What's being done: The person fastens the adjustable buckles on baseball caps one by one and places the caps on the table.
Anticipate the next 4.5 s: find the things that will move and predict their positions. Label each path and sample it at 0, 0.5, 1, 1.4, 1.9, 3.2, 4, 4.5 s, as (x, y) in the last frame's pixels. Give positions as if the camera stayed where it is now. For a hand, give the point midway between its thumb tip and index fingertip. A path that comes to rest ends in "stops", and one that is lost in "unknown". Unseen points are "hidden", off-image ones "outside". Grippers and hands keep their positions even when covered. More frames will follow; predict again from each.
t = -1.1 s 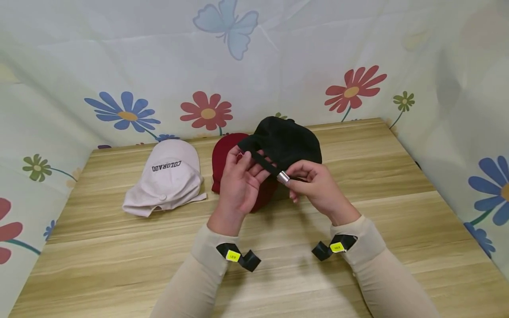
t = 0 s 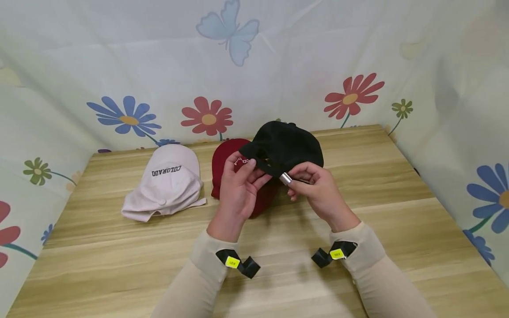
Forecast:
left hand: (244, 154) (248, 154) (249, 155) (252, 158) (254, 158) (259, 161) (266, 162) (260, 159)
right hand: (284, 180) (290, 183) (283, 180) (288, 179) (288, 179) (289, 181) (289, 183) (302, 182)

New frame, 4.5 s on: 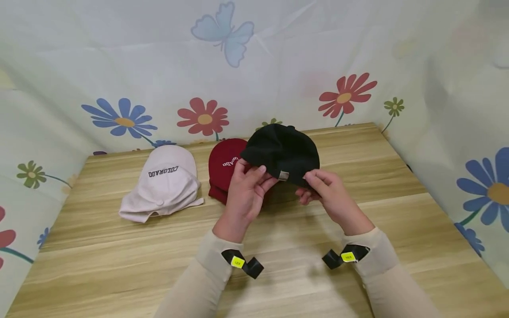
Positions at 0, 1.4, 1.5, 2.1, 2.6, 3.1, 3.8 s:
black baseball cap with white R: (282, 155) (289, 157) (293, 154) (320, 147) (321, 159) (319, 164) (319, 165)
left hand: (255, 158) (248, 158) (250, 159) (287, 165) (292, 174) (293, 178) (291, 184)
right hand: (297, 180) (312, 172) (317, 170) (343, 153) (341, 159) (344, 166) (343, 166)

